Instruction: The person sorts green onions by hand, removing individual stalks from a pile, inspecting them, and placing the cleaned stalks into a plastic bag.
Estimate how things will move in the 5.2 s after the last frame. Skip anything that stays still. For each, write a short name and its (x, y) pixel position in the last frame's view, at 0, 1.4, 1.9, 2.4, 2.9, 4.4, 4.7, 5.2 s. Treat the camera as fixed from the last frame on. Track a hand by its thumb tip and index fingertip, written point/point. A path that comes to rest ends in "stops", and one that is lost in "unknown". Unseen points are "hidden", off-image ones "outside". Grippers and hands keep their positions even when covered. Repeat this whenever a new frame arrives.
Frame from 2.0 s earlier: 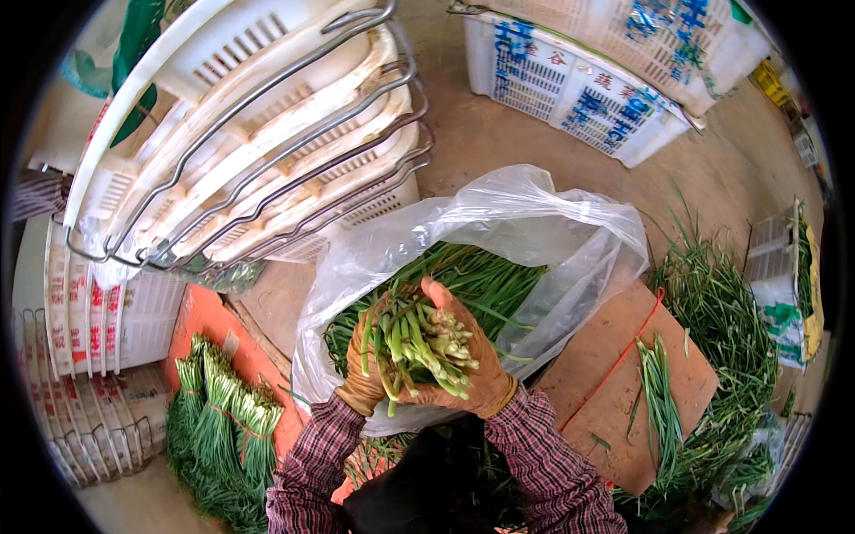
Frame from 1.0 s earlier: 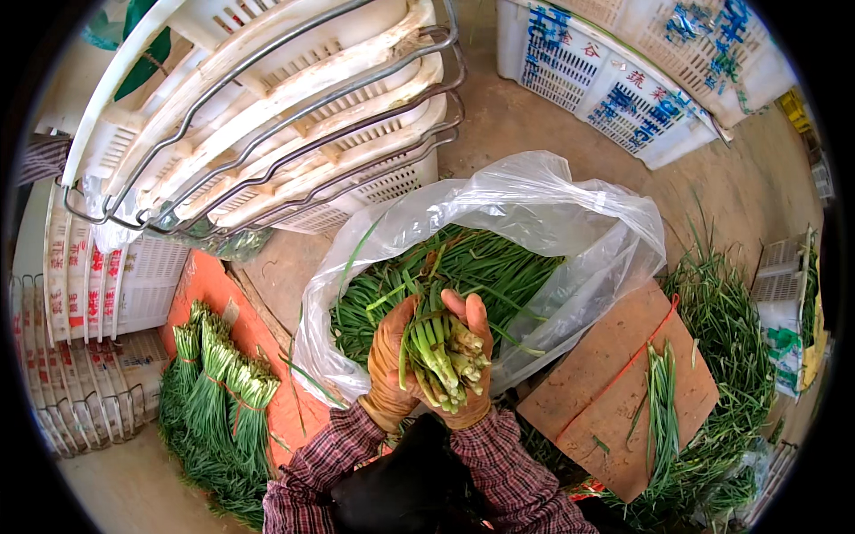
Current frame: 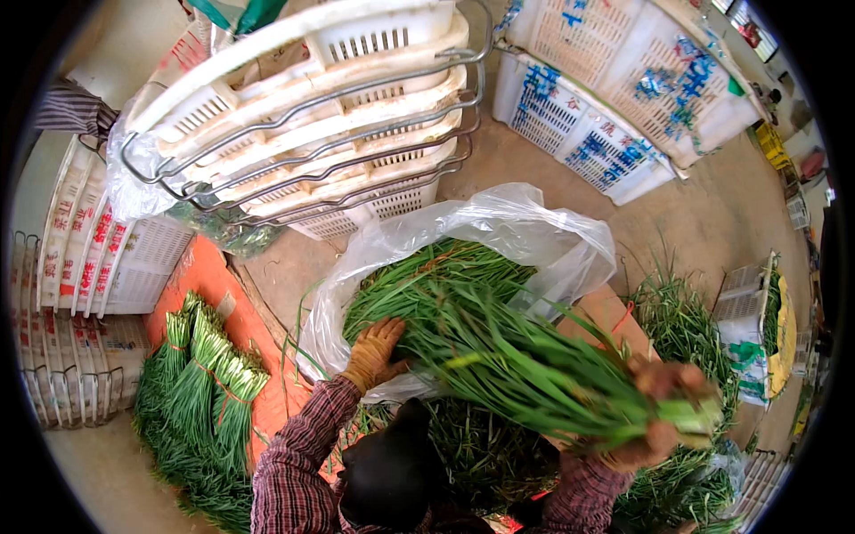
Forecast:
bunch of green onions: (548, 380) (495, 480) (493, 475) (517, 493) (529, 495) (555, 452) (554, 448) (540, 499)
left hand: (409, 364)/(404, 321) (507, 487)/(489, 463) (514, 467)/(500, 445) (525, 485)/(532, 457) (540, 495)/(556, 469) (529, 514)/(529, 491) (525, 512)/(529, 498) outside
right hand: (653, 430)/(692, 371) (509, 463)/(509, 448) (523, 439)/(511, 426) (545, 483)/(554, 433) outside/(526, 491) (496, 492)/(514, 482) (485, 502)/(518, 489) outside/(553, 501)

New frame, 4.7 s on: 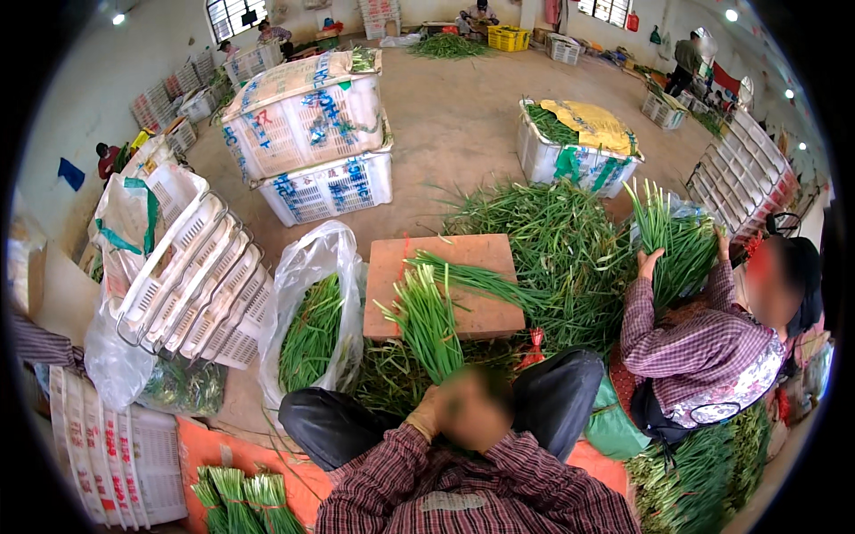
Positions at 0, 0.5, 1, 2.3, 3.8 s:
bunch of green onions: (434, 334) (412, 346) (428, 350) (410, 332) (396, 329)
left hand: (467, 384)/(471, 379) (423, 431)/(426, 414) (426, 450)/(430, 425) (423, 423)/(420, 405) (419, 423)/(417, 404)
right hand: (447, 410)/(463, 384) (454, 348)/(427, 341) (514, 216)/(487, 227) (493, 247)/(482, 254) (440, 244)/(456, 259)

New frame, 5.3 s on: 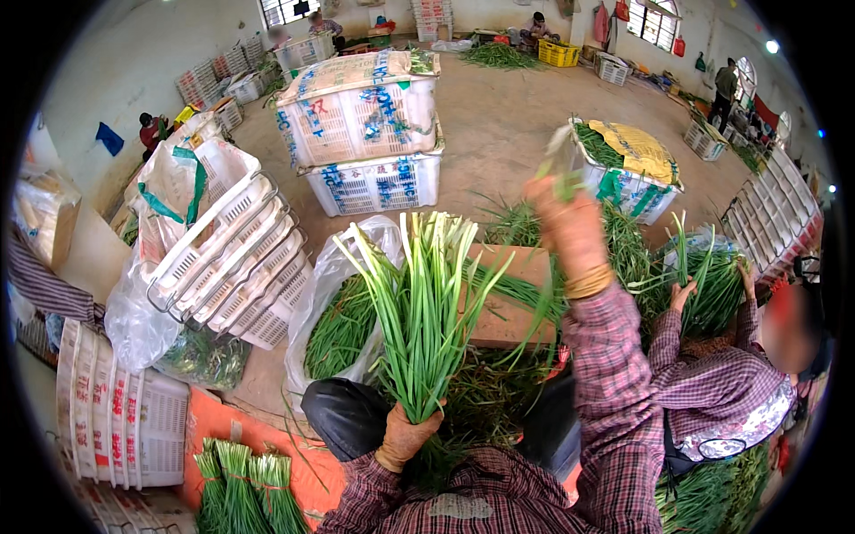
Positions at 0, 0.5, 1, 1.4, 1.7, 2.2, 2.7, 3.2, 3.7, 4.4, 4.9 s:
bunch of green onions: (422, 320) (400, 324) (410, 319) (408, 321) (418, 326) (449, 365) (453, 367) (460, 369) (465, 368) (465, 367) (438, 368)
left hand: (438, 412)/(436, 392) (424, 402)/(423, 382) (430, 414)/(428, 390) (429, 412)/(430, 391) (430, 425)/(433, 407) (415, 452)/(423, 434) (406, 463)/(413, 440) (412, 465)/(421, 431) (416, 464)/(430, 426) (421, 456)/(429, 425) (403, 455)/(406, 429)
right hand: (535, 183)/(535, 202) (492, 381)/(496, 365) (459, 310)/(465, 283) (478, 305)/(476, 298) (523, 227)/(499, 219) (503, 238)/(474, 227) (466, 288)/(464, 284) (481, 295)/(481, 295) (484, 296)/(479, 294) (493, 283)/(490, 287) (548, 207)/(542, 213)

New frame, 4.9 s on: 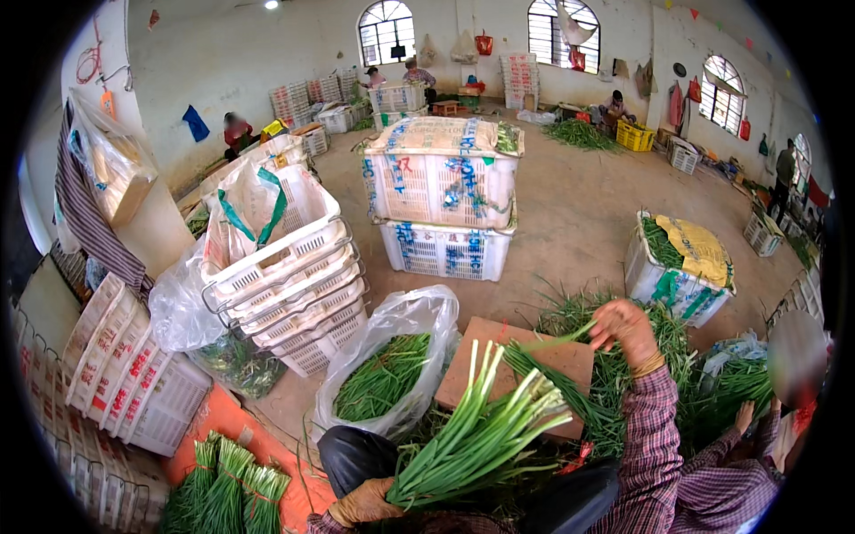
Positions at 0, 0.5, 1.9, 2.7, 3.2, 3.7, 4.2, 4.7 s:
bunch of green onions: (468, 441) (444, 402) (475, 415) (480, 412) (454, 396) (470, 410) (483, 424) (489, 433)
thin green onion leaf: (558, 340) (534, 434) hidden hidden hidden hidden hidden hidden
left hand: (408, 509)/(419, 487) (430, 479)/(433, 460) (450, 495)/(456, 480) (448, 495)/(456, 478) (437, 480)/(442, 461) (441, 489)/(447, 472) (430, 500)/(439, 481) (431, 502)/(442, 481)
right hand: (606, 313)/(600, 317) (570, 420)/(567, 402) (554, 365)/(557, 346) (561, 355)/(565, 349) (583, 438)/(581, 433) (542, 337)/(544, 312) (503, 354)/(497, 346) (512, 350)/(519, 352)

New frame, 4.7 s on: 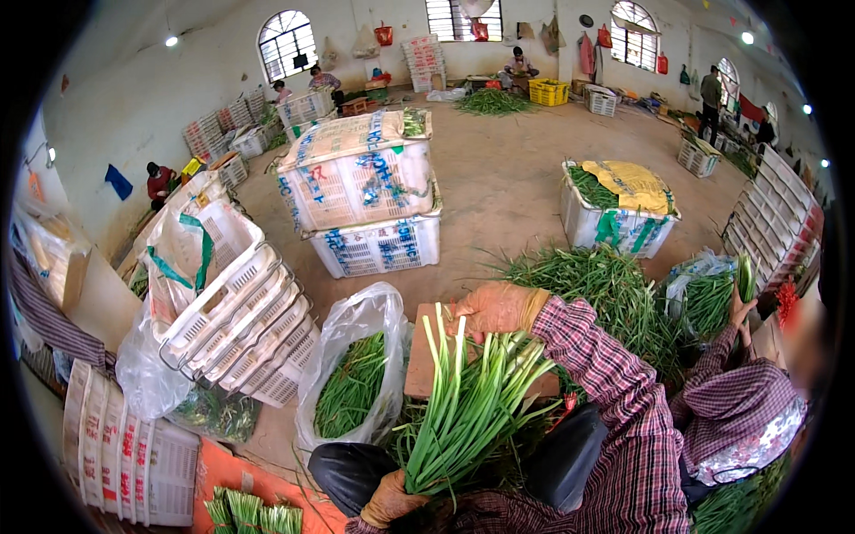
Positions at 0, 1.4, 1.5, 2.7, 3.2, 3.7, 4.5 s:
bunch of green onions: (462, 414) (400, 381) (401, 382) (459, 388) (468, 397) (471, 400) (403, 393)
thin green onion leaf: hidden (630, 255) (628, 278) hidden hidden hidden hidden
left hand: (430, 495)/(432, 472) (418, 461)/(414, 443) (418, 459)/(414, 441) (444, 474)/(439, 449) (447, 487)/(444, 456) (449, 487)/(450, 457) (418, 476)/(418, 457)
right hand: (454, 329)/(463, 329) (681, 202)/(656, 201) (668, 214)/(644, 215) (482, 327)/(472, 319) (498, 331)/(480, 333) (496, 339)/(479, 342) (549, 219)/(541, 224)

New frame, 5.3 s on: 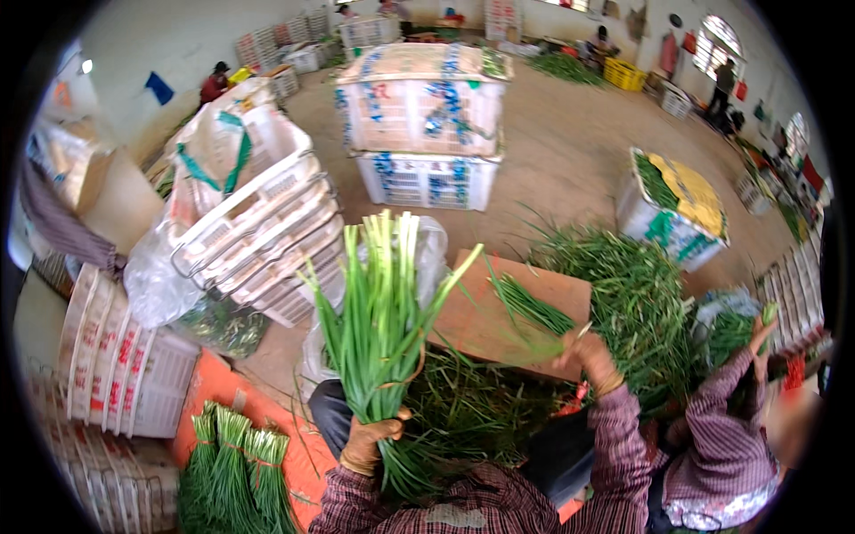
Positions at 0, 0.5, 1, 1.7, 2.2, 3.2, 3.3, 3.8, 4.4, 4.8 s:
bunch of green onions: (378, 334) (405, 341) (425, 361) (414, 362) (412, 363) (407, 409) (387, 425) (384, 437) (403, 432) (405, 434)
left hand: (396, 425)/(394, 396) (417, 437)/(419, 407) (422, 451)/(428, 432) (393, 456)/(417, 437) (407, 450)/(423, 432) (387, 495)/(404, 472) (375, 503)/(391, 483) (353, 498)/(349, 476) (405, 418)/(379, 382) (395, 407)/(398, 391)
right hand: (566, 351)/(562, 350) (511, 327)/(516, 279) (544, 190)/(546, 199) (467, 384)/(472, 362) (429, 510)/(433, 507) (441, 406)/(416, 390) (418, 411)/(408, 397) (405, 402)/(399, 389) (419, 411)/(414, 396) (427, 409)/(417, 393)

